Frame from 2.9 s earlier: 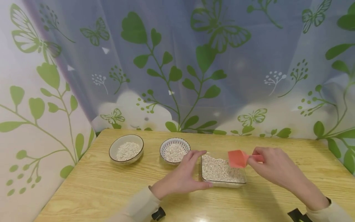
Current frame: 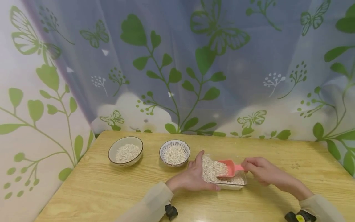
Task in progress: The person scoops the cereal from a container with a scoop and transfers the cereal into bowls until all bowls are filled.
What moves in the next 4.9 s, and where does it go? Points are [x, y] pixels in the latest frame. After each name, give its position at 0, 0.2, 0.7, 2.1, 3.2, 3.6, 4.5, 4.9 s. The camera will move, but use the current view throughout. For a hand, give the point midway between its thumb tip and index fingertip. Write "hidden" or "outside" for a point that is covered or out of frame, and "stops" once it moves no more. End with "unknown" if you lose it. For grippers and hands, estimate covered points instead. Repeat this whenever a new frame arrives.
red plastic scoop: [230, 169] [232, 168] [238, 157] [239, 149] [227, 143] [222, 142] [207, 148] [197, 157]
small blue-patterned bowl: [175, 153] [175, 153] [175, 153] [175, 153] [175, 153] [176, 153] [181, 162] [182, 162]
left hand: [209, 164] [209, 164] [209, 164] [205, 157] [176, 146] [175, 148] [180, 157] [181, 158]
right hand: [240, 166] [245, 166] [253, 161] [251, 154] [238, 148] [233, 147] [219, 151] [207, 158]

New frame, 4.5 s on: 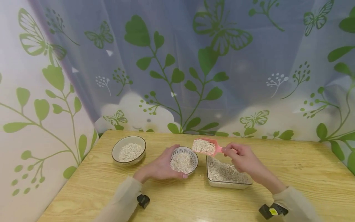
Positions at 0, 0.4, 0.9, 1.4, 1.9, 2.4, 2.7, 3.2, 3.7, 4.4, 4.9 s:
red plastic scoop: [210, 147] [199, 157] [193, 156] [190, 157] [193, 155] [203, 151] [213, 150] [234, 160] [236, 163] [240, 165] [241, 166]
small blue-patterned bowl: [184, 161] [184, 161] [184, 162] [184, 162] [184, 162] [184, 162] [184, 161] [185, 161] [185, 161] [176, 162] [176, 162]
left hand: [183, 157] [183, 158] [183, 157] [183, 158] [183, 158] [183, 158] [183, 157] [184, 157] [197, 160] [206, 158] [216, 162]
right hand: [221, 151] [210, 158] [201, 161] [199, 163] [203, 161] [212, 154] [225, 153] [244, 160] [246, 164] [251, 164] [252, 165]

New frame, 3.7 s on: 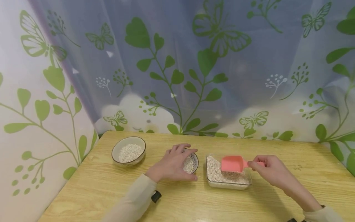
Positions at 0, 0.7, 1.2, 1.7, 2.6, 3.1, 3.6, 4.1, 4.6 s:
red plastic scoop: [236, 164] [239, 165] [240, 166] [240, 167] [234, 170] [231, 169] [233, 168] [243, 159] [249, 152]
small blue-patterned bowl: [185, 162] [176, 162] stops
left hand: [196, 160] [205, 159] [216, 162] [215, 164] [218, 164] [217, 164] [217, 164] [217, 164] [218, 158]
right hand: [246, 164] [251, 165] [252, 166] [248, 166] [240, 167] [239, 167] [243, 166] [258, 163] [261, 159]

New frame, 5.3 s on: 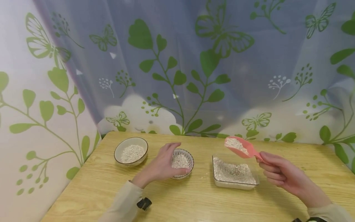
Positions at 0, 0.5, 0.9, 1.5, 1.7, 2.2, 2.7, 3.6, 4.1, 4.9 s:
red plastic scoop: [244, 149] [227, 147] [212, 148] [197, 154] [193, 156] [189, 157] [192, 155] [233, 153] [246, 159] [256, 169]
left hand: [185, 154] [179, 159] [179, 159] [181, 159] [181, 159] [181, 159] [181, 159] [182, 153] [194, 150] [221, 164]
right hand: [257, 155] [241, 152] [224, 152] [205, 155] [199, 160] [199, 163] [201, 160] [242, 151] [256, 157] [263, 160]

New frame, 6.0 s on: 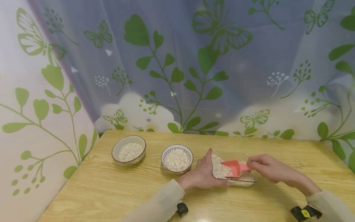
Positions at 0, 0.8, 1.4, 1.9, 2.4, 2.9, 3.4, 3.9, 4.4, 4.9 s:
red plastic scoop: [235, 168] [245, 160] [250, 148] [237, 144] [216, 140] [202, 142] [186, 150] [186, 148] [208, 148] [244, 160]
left hand: [218, 162] [214, 157] [198, 148] [177, 151] [177, 154] stops
right hand: [246, 165] [260, 161] [264, 155] [251, 150] [228, 145] [212, 146] [196, 156] [198, 155] [220, 150] [257, 156]

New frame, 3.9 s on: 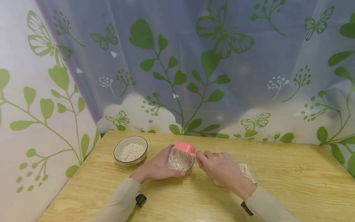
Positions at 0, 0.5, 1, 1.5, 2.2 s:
red plastic scoop: [187, 149] [209, 150] [244, 162] [244, 169] [238, 171]
right hand: [200, 156] [221, 152] [257, 158] [255, 163] [248, 165]

